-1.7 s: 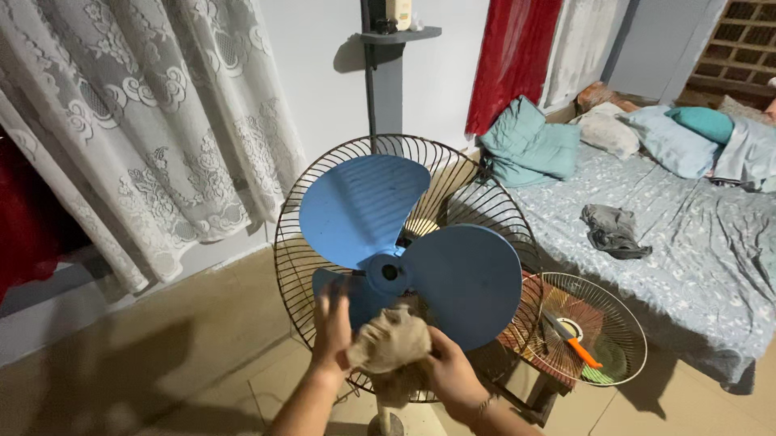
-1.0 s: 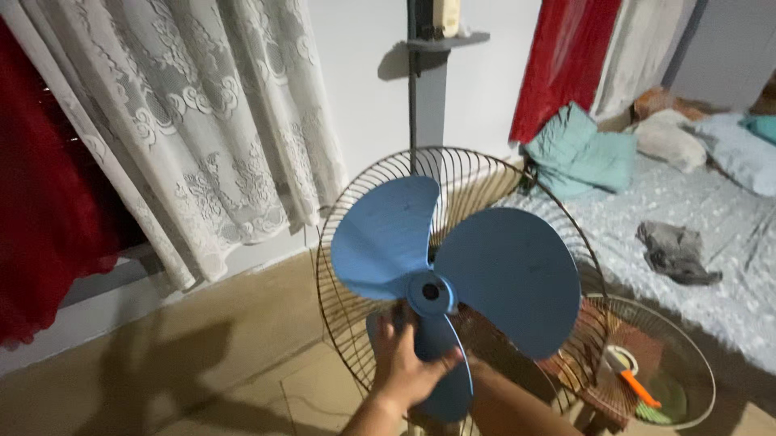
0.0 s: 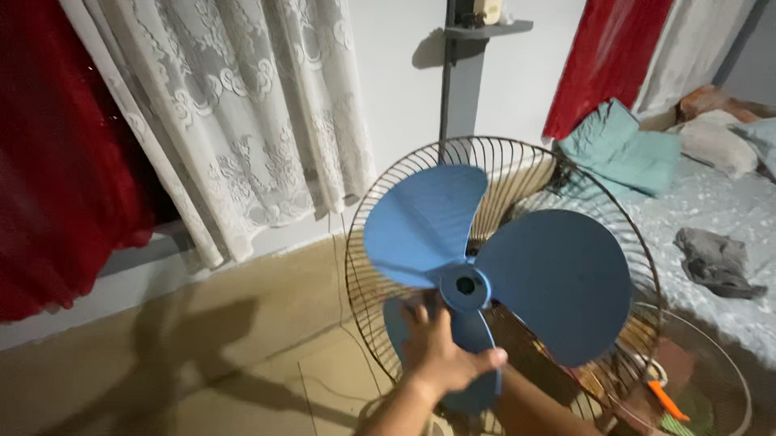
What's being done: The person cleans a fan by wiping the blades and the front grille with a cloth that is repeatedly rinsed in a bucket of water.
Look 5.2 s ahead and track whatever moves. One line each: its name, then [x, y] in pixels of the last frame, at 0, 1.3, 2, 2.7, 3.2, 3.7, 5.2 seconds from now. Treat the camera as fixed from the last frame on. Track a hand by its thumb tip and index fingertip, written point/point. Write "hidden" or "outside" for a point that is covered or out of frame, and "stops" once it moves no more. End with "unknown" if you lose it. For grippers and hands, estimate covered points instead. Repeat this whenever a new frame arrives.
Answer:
beige cleaning cloth: hidden [484, 402] [552, 348] [511, 269] [517, 322] [477, 240] [666, 238]
standing fan with blue blades: [483, 281] [463, 270] [458, 263] [462, 268] [460, 271] [460, 272] [443, 388]
left hand: [500, 360]/[447, 292] [498, 327]/[443, 294] [487, 305]/[453, 294] [473, 312]/[471, 249] [473, 304]/[463, 249] [472, 308]/[461, 259] [663, 295]/[662, 237]
right hand: [457, 302]/[433, 304] [491, 398]/[495, 372] [572, 373]/[548, 334] [516, 275]/[535, 219] [535, 316]/[510, 286] [478, 200]/[477, 180] [687, 247]/[691, 214]

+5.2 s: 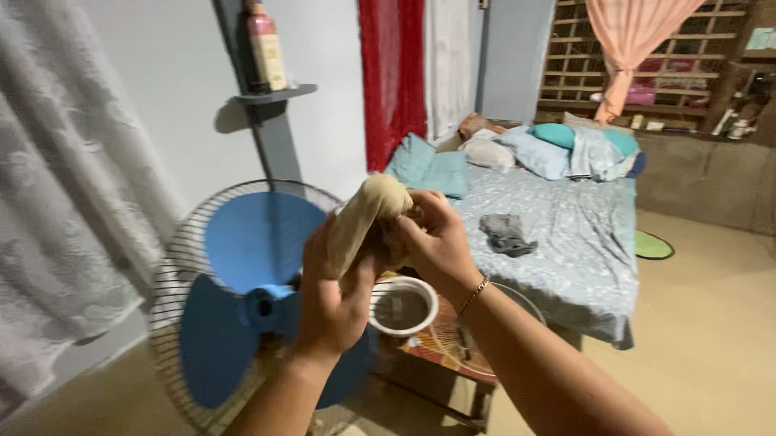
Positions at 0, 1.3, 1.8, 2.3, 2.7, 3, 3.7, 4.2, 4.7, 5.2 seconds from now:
beige cleaning cloth: [371, 220] [445, 278] [408, 294] [399, 298] [401, 297] [397, 289] [395, 300] [395, 305] [401, 301] [401, 301]
left hand: [369, 261]/[349, 220] [421, 267]/[420, 273] [387, 306]/[385, 302] [400, 315]/[390, 312] [387, 304]/[392, 310] [381, 294]/[392, 290] [390, 308]/[383, 313] [381, 305]/[385, 313] [388, 294]/[390, 298] [379, 292]/[393, 299]
right hand: [397, 223]/[394, 199] [463, 257]/[459, 261] [421, 286]/[416, 273] [412, 307]/[402, 301] [400, 290]/[397, 290] [402, 288]/[397, 284] [402, 302]/[397, 297] [395, 301]/[396, 303] [403, 293]/[402, 295] [398, 291]/[396, 300]

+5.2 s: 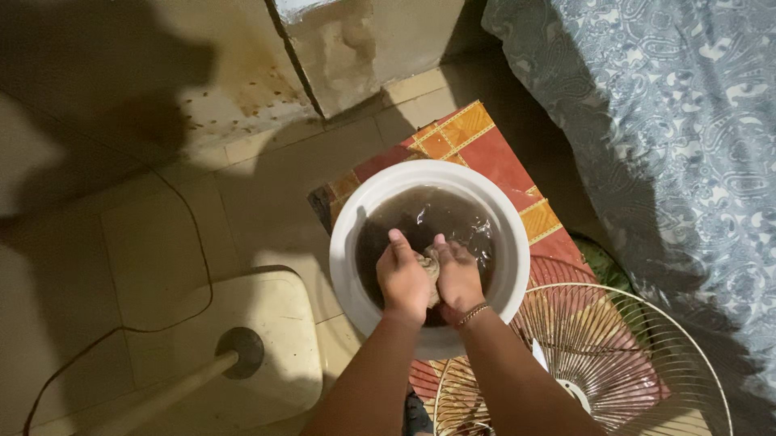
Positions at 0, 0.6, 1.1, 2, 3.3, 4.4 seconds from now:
beige cleaning cloth: [429, 266] [429, 255] [424, 259] [432, 253] [422, 243] [451, 234]
left hand: [391, 231]/[417, 254] [403, 251]/[391, 251] [409, 238]/[409, 243] [410, 228]/[423, 242] [396, 234]/[402, 243] [441, 235]/[426, 223]
right hand: [442, 238]/[431, 244] [442, 264]/[448, 237] [434, 246]/[433, 259] [442, 235]/[434, 241] [442, 244]/[430, 239] [461, 223]/[456, 223]

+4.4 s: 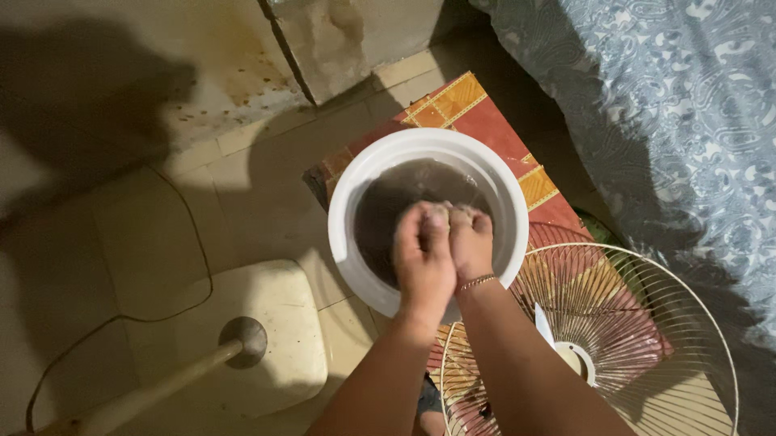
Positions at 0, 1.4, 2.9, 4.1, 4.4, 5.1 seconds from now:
beige cleaning cloth: [446, 217] [439, 226] [422, 220] hidden hidden hidden
standing fan with blue blades: [240, 344] [240, 344] [240, 344] outside outside outside
left hand: [436, 217]/[421, 207] [419, 213]/[408, 205] [398, 205]/[415, 213] unknown
right hand: [456, 206]/[451, 207] [463, 219]/[447, 220] [441, 222]/[431, 215] unknown

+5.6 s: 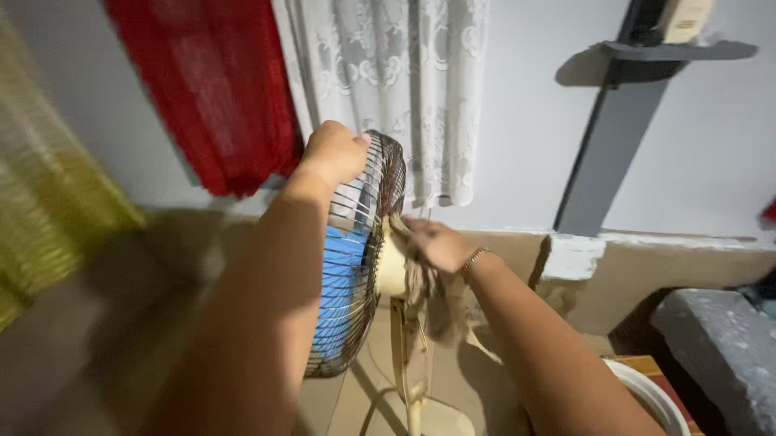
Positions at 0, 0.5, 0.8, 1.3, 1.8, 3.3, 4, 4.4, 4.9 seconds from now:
beige cleaning cloth: [430, 281] [396, 270] [382, 265] [391, 197] [356, 190] [355, 159] [331, 207] [288, 227] [304, 159]
standing fan with blue blades: [367, 257] [359, 235] [348, 229] [352, 236] [355, 243] [364, 243] [360, 242] stops
left hand: [367, 142]/[349, 152] [378, 157]/[366, 148] [336, 203]/[332, 136] [339, 197]/[327, 135] [340, 195]/[307, 115] [323, 133]/[328, 151] [346, 148]/[345, 165] [279, 195]/[289, 198] [285, 105]/[307, 120]
right hand: [406, 238]/[407, 223] [376, 276]/[417, 236] [373, 249]/[404, 247] [392, 187]/[399, 177] [327, 140]/[348, 154] [405, 113]/[399, 141] [376, 138]/[385, 149] [367, 138]/[381, 157] [377, 133]/[387, 133]

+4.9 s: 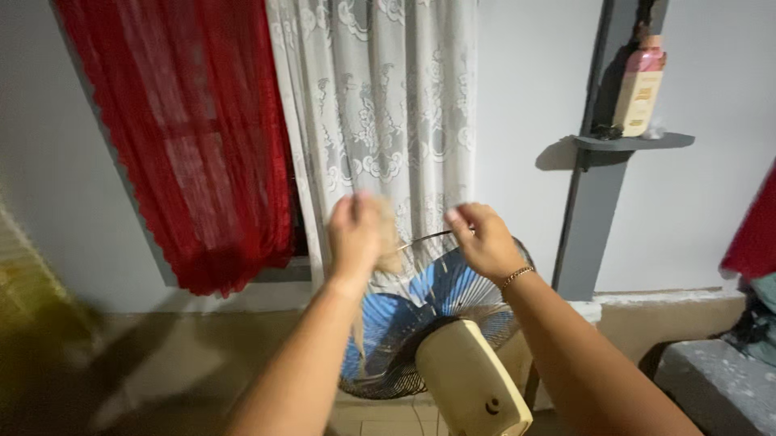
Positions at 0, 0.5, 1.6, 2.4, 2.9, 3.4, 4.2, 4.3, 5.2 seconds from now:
beige cleaning cloth: [382, 242] [579, 171] [537, 253] [567, 308] [540, 280] [535, 263] [528, 252] [532, 255] [509, 271]
standing fan with blue blades: [436, 325] [439, 318] [464, 315] [460, 314] [457, 316] [458, 315] stops
left hand: [371, 194]/[379, 206] [461, 214]/[453, 204] [469, 234]/[465, 232] [455, 228]/[451, 228] [446, 226]/[442, 227] [450, 227]/[440, 235] [484, 228]/[466, 246] [490, 229]/[468, 245] [456, 213]/[433, 252]
right hand: [452, 215]/[453, 214] [568, 184]/[585, 170] [512, 246]/[514, 255] [594, 289]/[565, 303] [509, 215]/[512, 250] [558, 214]/[548, 236] [515, 246]/[497, 242] [515, 259]/[495, 249] [502, 263]/[488, 257]

